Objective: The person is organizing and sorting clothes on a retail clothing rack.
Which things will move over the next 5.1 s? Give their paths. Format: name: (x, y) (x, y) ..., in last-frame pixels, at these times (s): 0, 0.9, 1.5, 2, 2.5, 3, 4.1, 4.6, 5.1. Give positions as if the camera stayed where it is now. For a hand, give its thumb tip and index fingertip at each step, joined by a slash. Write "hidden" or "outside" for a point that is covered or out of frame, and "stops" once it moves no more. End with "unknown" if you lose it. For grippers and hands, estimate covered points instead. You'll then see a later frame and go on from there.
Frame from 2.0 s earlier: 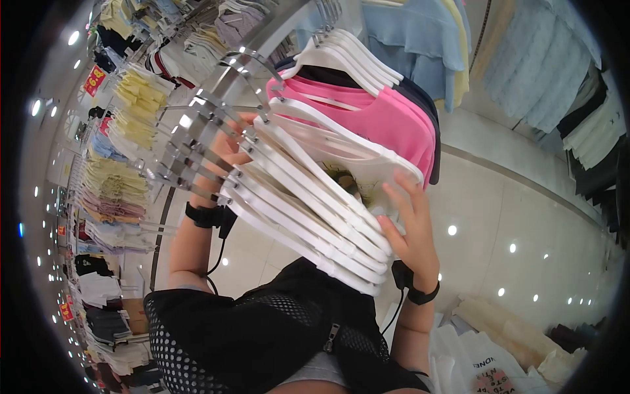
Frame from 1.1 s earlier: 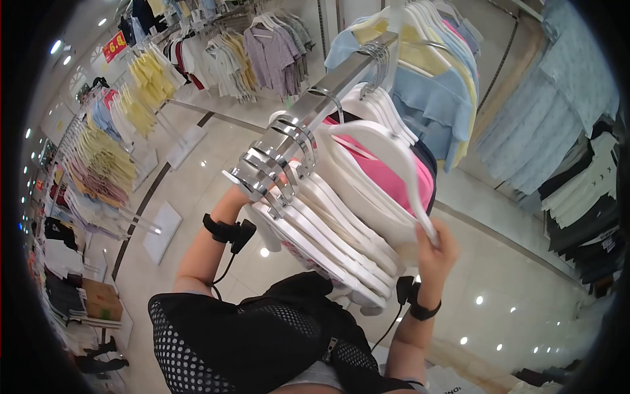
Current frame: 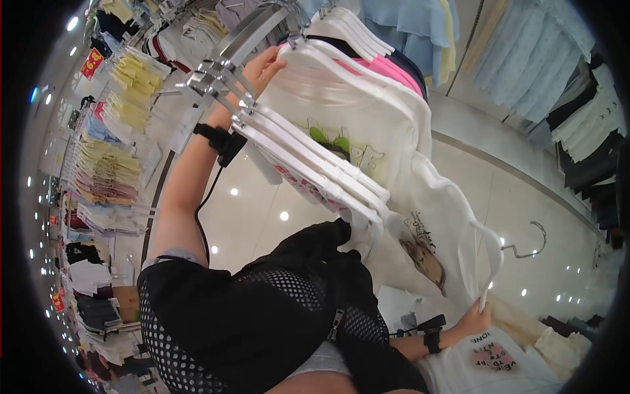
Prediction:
white dog-print T-shirt on hanger: (433, 251) (431, 260) (426, 272) (414, 265) (339, 178) (313, 156) (314, 145) (317, 160) (305, 157)
white pink-lettered T-shirt on hanger: (305, 187) (305, 187) (304, 186) (294, 196) (289, 214) (286, 197) (297, 190) (295, 213) (293, 218)
white purple-print T-shirt on hanger: (315, 169) (332, 155) (325, 159) (325, 159) hidden hidden hidden hidden hidden
white graphic T-shirt on hanger: (325, 158) (342, 120) (340, 117) (340, 117) hidden hidden hidden hidden hidden
white green-print T-shirt on hanger: (340, 128) (359, 104) (359, 104) (359, 104) hidden hidden hidden hidden hidden
left hand: (282, 61)/(285, 55) (254, 92)/(265, 82) (232, 103)/(247, 127) (229, 111)/(235, 138) (230, 120)/(240, 143) (236, 122)/(247, 144) (245, 138)/(256, 141) (238, 136)/(255, 133) (239, 140)/(249, 144)
right hand: (482, 294)/(480, 302) (469, 283)/(469, 300) (464, 299)/(471, 305) (463, 272)/(471, 287) (432, 178)/(443, 192) (360, 151)/(378, 153) (348, 156)/(365, 150) (337, 170)/(348, 158) (340, 181)/(348, 173)

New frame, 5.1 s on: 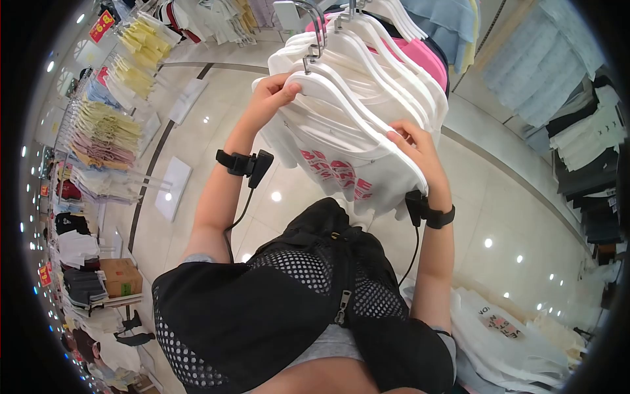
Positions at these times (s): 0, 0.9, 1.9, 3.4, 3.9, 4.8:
white dog-print T-shirt on hanger: (354, 108) (425, 150) (425, 232) (366, 145) (345, 148) (333, 144)
white pink-lettered T-shirt on hanger: (340, 163) (342, 146) (344, 136) (370, 80) (370, 80) (365, 120)
left hand: (298, 80)/(302, 89) (296, 74)/(295, 89) (313, 55)/(308, 65) (281, 92)/(282, 63) (314, 78)/(301, 78) (278, 80)/(287, 83)
right hand: (388, 132)/(390, 129) (523, 197)/(531, 193) (486, 233)/(485, 247) (455, 104)/(461, 115) (402, 108)/(412, 110) (414, 130)/(415, 118)

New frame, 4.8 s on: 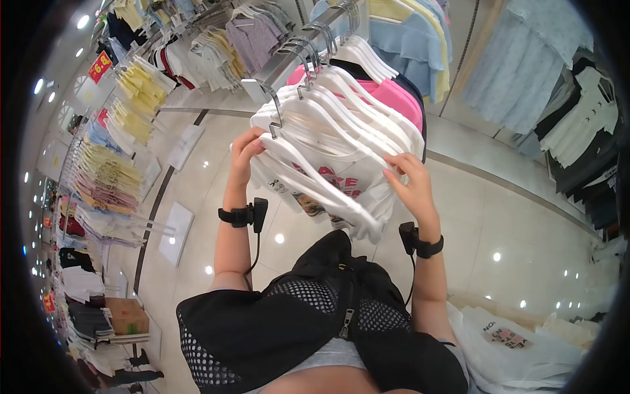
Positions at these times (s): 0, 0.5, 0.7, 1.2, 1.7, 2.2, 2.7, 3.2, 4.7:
white dog-print T-shirt on hanger: (315, 192) (314, 191) (320, 184) (323, 175) stops
white pink-lettered T-shirt on hanger: (340, 167) (332, 166) (339, 157) (341, 154) (333, 153) stops
white purple-print T-shirt on hanger: (359, 128) (359, 128) (359, 128) (358, 115) (344, 119) (336, 138) (342, 144) stops
left hand: (259, 139)/(268, 141) (264, 136)/(273, 149) (263, 108)/(273, 106) (295, 113)/(299, 120) (284, 111)/(294, 117) (276, 104)/(283, 90) (278, 100)/(281, 95) (295, 92)/(298, 77) (288, 98)/(295, 98)
right hand: (387, 170)/(387, 159) (357, 177)/(371, 179) (362, 178)/(376, 180) (385, 165)/(392, 159) (377, 153)/(382, 142) (363, 168)/(379, 164) (385, 143)/(388, 132) (393, 121)/(395, 111) (404, 114)/(408, 101)

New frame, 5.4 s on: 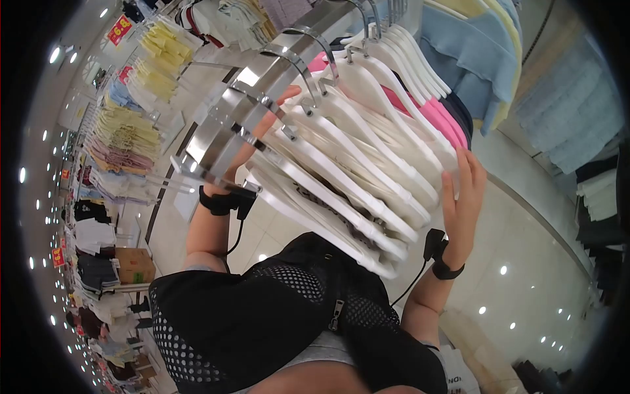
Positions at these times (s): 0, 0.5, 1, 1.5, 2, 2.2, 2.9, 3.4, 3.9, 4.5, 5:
white dog-print T-shirt on hanger: (315, 227) (315, 227) (318, 230) (331, 231) stops
white pink-lettered T-shirt on hanger: (330, 200) (330, 200) (343, 207) (348, 209) stops
pink T-shirt on hanger: (433, 120) (433, 120) (433, 120) (433, 120) (440, 128) (434, 126) (424, 135) (425, 130) (442, 133) stops
dark gray printed T-shirt on hanger: (383, 76) (383, 76) (383, 76) (383, 76) (383, 76) (383, 76) (383, 76) (383, 76) (443, 121) (434, 111) (459, 123)
left hand: (276, 106)/(293, 93) (259, 136)/(286, 111) (257, 149)/(279, 114) (255, 118)/(278, 96) (293, 34)/(309, 22) (299, 35)/(313, 24) (323, 48)/(333, 38) (327, 55)/(336, 41) (330, 57)/(346, 40) (335, 51)/(347, 36) (330, 28)/(338, 19)
right hand: (448, 171)/(460, 146) (412, 235)/(425, 204) (390, 253)/(402, 223) (442, 206)/(457, 175) (468, 179)/(466, 159) (464, 152)/(466, 136) (435, 151)/(442, 137) (443, 143)/(445, 121) (451, 144)/(448, 125) (438, 109)/(443, 97) (502, 173)/(511, 172)

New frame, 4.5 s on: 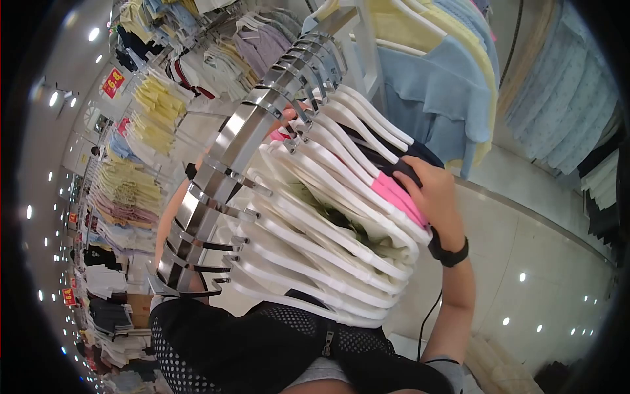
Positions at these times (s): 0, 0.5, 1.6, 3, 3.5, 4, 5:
white graphic T-shirt on hanger: (327, 244) (327, 244) (327, 244) (327, 244) (327, 244) (334, 270) (348, 233)
white green-print T-shirt on hanger: (333, 229) (333, 229) (333, 229) (342, 266) (348, 264) (348, 270) (367, 227)
dark gray printed T-shirt on hanger: (399, 170) (428, 179) (447, 340) (419, 329) (429, 319) (431, 306) (438, 313)
left hand: (285, 130)/(298, 108) (284, 98)/(293, 83) (285, 123)/(302, 106) (246, 192)/(257, 186) (249, 193)/(256, 191) (248, 206)/(255, 201) (266, 201)/(272, 190)
right hand: (400, 172)/(405, 157) (482, 220)/(492, 218) (468, 354)/(466, 362) (435, 347)/(439, 352) (452, 347)/(456, 350) (448, 323)/(453, 327) (455, 327)/(458, 334)

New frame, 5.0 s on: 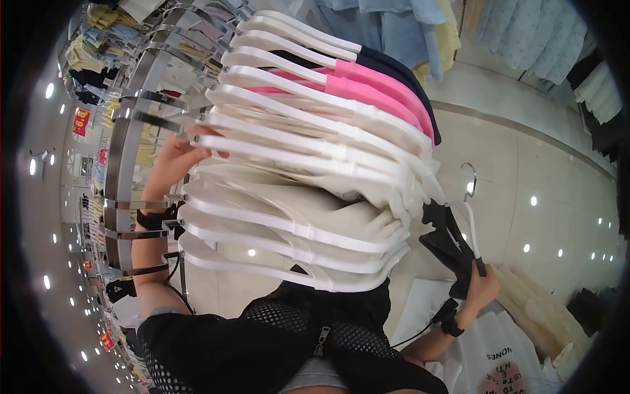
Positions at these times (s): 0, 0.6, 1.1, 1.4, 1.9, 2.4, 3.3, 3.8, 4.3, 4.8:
white dog-print T-shirt on hanger: (285, 271) (285, 271) (285, 271) (285, 271) (285, 271) (285, 271) (285, 271) (262, 268) (253, 257) (262, 243)
white pink-lettered T-shirt on hanger: (295, 248) (295, 248) (295, 248) (295, 248) (295, 248) (295, 248) (295, 248) (295, 248) (255, 221) (251, 212)
white purple-print T-shirt on hanger: (300, 222) (300, 222) (275, 223) (286, 212) (287, 192) (282, 206) (284, 211) stops
white graphic T-shirt on hanger: (310, 165) (296, 181) (285, 179) stops
white green-print T-shirt on hanger: (317, 146) (290, 158) stops
dark gray printed T-shirt on hanger: (453, 246) (451, 249) (443, 261) (435, 257) (437, 252) (446, 251) (439, 318) (412, 333) (374, 253) (291, 182)
left hand: (213, 157)/(217, 144) (191, 149)/(192, 124) (182, 202)/(195, 173) (197, 189)/(205, 170) (205, 170)/(208, 152) (208, 158)/(209, 141) (184, 188)/(196, 153) (167, 219)/(203, 178) (177, 209)/(199, 200) (185, 217)/(202, 210)
right hand: (476, 259)/(481, 267) (482, 267)/(489, 273) (472, 281)/(479, 287) (462, 275)/(470, 281) (462, 262)/(470, 269) (474, 275)/(482, 281) (481, 329)/(492, 334) (481, 373)/(488, 383) (453, 261)/(473, 273) (355, 206)/(372, 209)

